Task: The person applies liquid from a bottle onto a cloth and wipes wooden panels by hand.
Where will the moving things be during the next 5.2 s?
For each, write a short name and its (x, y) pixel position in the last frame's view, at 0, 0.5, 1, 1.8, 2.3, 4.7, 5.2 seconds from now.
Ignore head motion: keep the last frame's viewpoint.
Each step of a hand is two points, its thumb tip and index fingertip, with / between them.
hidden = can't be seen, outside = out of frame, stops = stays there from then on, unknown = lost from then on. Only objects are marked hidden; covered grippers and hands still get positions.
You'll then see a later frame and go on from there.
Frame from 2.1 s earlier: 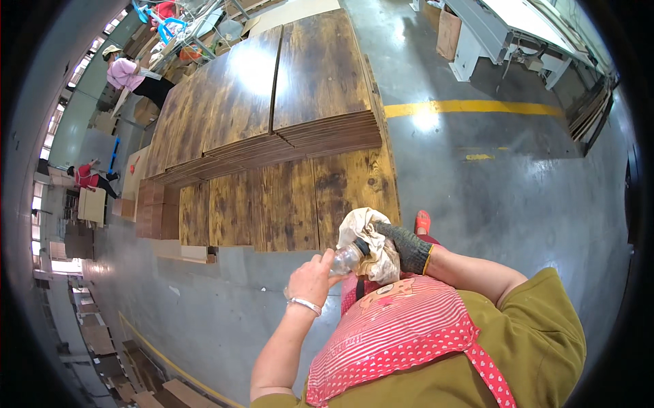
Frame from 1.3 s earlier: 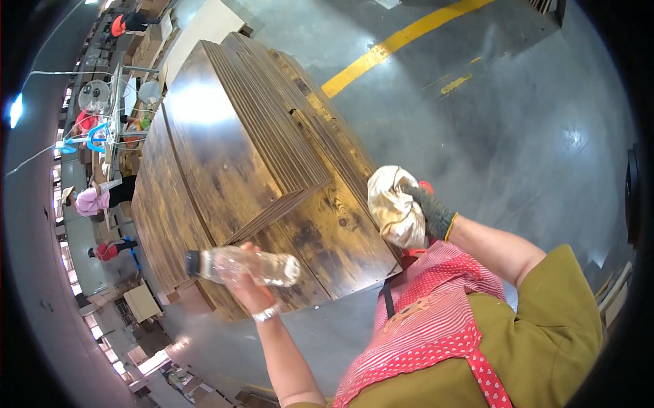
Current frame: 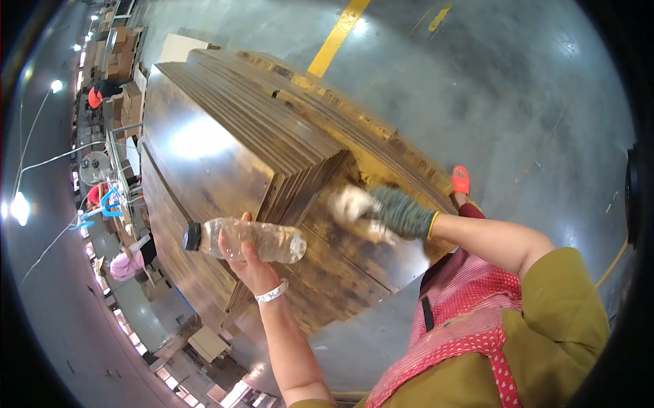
clear plastic bottle with black cap: (245, 241) (221, 244) (237, 221) (240, 211) (209, 267) (182, 305) (182, 297)
stained white cloth: (357, 209) (342, 154) (363, 148) (313, 235) (339, 251) (269, 258) (261, 276)
left hand: (247, 240)/(222, 224) (212, 258)/(208, 222) (224, 242)/(217, 211) (231, 230)/(225, 208) (189, 296)/(174, 269) (190, 304)/(183, 294) (195, 303)/(185, 291)
right hand: (367, 213)/(358, 201) (332, 175)/(338, 160) (349, 170)/(345, 161) (311, 240)/(311, 231) (347, 258)/(343, 240) (273, 258)/(267, 254) (261, 286)/(259, 277)

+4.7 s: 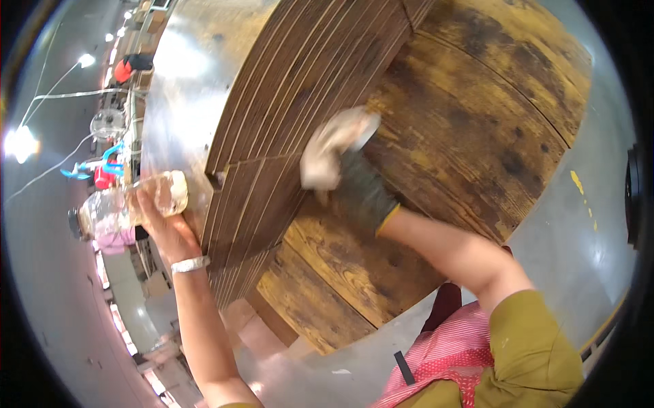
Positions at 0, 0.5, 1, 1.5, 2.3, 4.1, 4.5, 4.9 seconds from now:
clear plastic bottle with black cap: (129, 206) (132, 196) (141, 206) (116, 223) stops
stained white cloth: (334, 146) (309, 189) (281, 215) (379, 219) (368, 218) (259, 277) (267, 269) (312, 353)
left hand: (141, 195)/(140, 183) (147, 174)/(144, 161) (151, 162)/(148, 152) (152, 164)/(146, 156) (219, 276)/(181, 254) (188, 282)/(180, 257) (186, 276)/(178, 252) (201, 269)/(188, 248)
right hand: (344, 144)/(333, 138) (304, 216)/(305, 190) (287, 236)/(269, 219) (398, 242)/(384, 223) (391, 236)/(370, 220) (259, 277)/(258, 275) (260, 276)/(260, 269) (321, 341)/(319, 330)

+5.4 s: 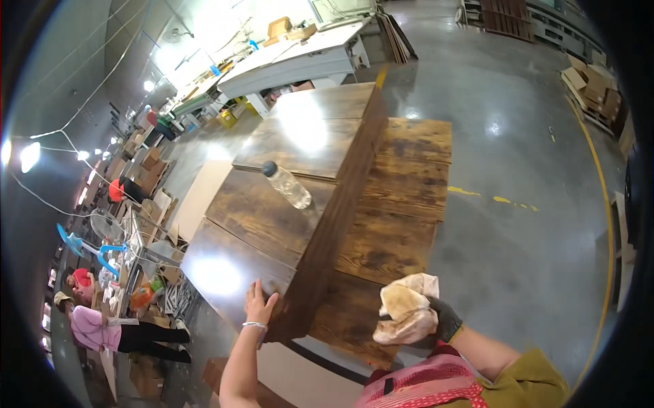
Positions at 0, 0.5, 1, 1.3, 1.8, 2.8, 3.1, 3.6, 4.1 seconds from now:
clear plastic bottle with black cap: (287, 186) (284, 197) (355, 300) (358, 357) (336, 374) (331, 375) (235, 299) (237, 275) (241, 275)
stained white cloth: (408, 309) (414, 328) (432, 290) (398, 331) (381, 346) (376, 365) (363, 344) (319, 324) (319, 313)
left hand: (275, 293)/(257, 278) (296, 196)/(269, 185) (353, 306)/(348, 282) (364, 352)/(363, 339) (345, 362)/(344, 350) (335, 382)/(324, 359) (240, 297)/(219, 280) (236, 274)/(229, 262) (231, 273)/(230, 260)
right hand: (425, 299)/(408, 302) (434, 334)/(421, 324) (447, 301)/(437, 289) (409, 333)/(399, 323) (391, 331)/(375, 325) (399, 354)/(380, 354) (370, 336)/(367, 332) (313, 331)/(318, 318) (311, 325)/(317, 312)

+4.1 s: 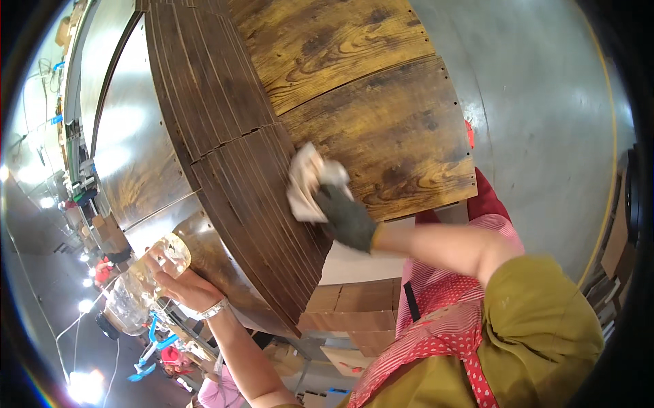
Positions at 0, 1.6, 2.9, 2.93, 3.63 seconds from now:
stained white cloth: (314, 184) (309, 172) (296, 147) (304, 162) (314, 204)
right hand: (320, 209)/(309, 186) (315, 200)/(315, 194) (302, 180)/(304, 173) (303, 182)/(305, 178) (322, 222)/(316, 199)

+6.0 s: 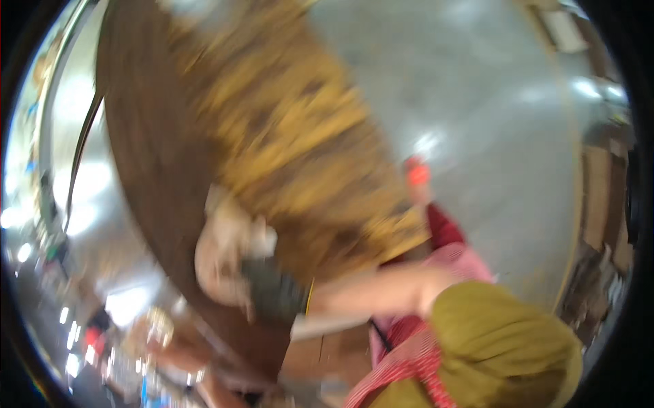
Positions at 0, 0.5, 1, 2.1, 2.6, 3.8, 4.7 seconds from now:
clear plastic bottle with black cap: (150, 335) hidden hidden hidden outside hidden hidden
stained white cloth: (229, 249) (369, 217) (443, 179) outside hidden hidden hidden
left hand: (177, 330)/(149, 340) (374, 249)/(327, 208) (497, 177)/(466, 131) outside outside unknown
right hand: (285, 232)/(282, 207) (374, 212)/(368, 185) (459, 162)/(444, 146) outside unknown

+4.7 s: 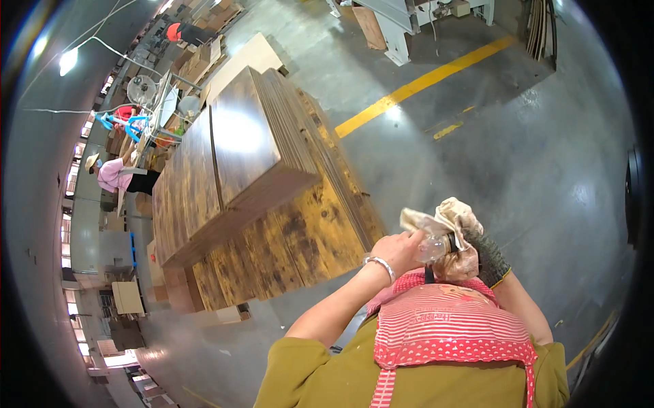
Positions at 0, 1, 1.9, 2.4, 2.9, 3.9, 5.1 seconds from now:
clear plastic bottle with black cap: (427, 250) (355, 130) (210, 123) (212, 126) (214, 121) (213, 112) (213, 106)
stained white cloth: (450, 233) (372, 114) (272, 92) (275, 106) (278, 67) (224, 115) (247, 107)
left hand: (422, 262)/(420, 234) (367, 136)/(343, 129) (209, 115)/(199, 128) (211, 118)/(202, 132) (218, 114)/(211, 129) (213, 103)/(214, 120) (213, 99)/(214, 120)
right hand: (459, 223)/(451, 213) (374, 103)/(367, 106) (270, 102)/(268, 98) (276, 109)/(279, 111) (275, 66)/(276, 70) (229, 110)/(226, 115) (256, 82)/(252, 89)

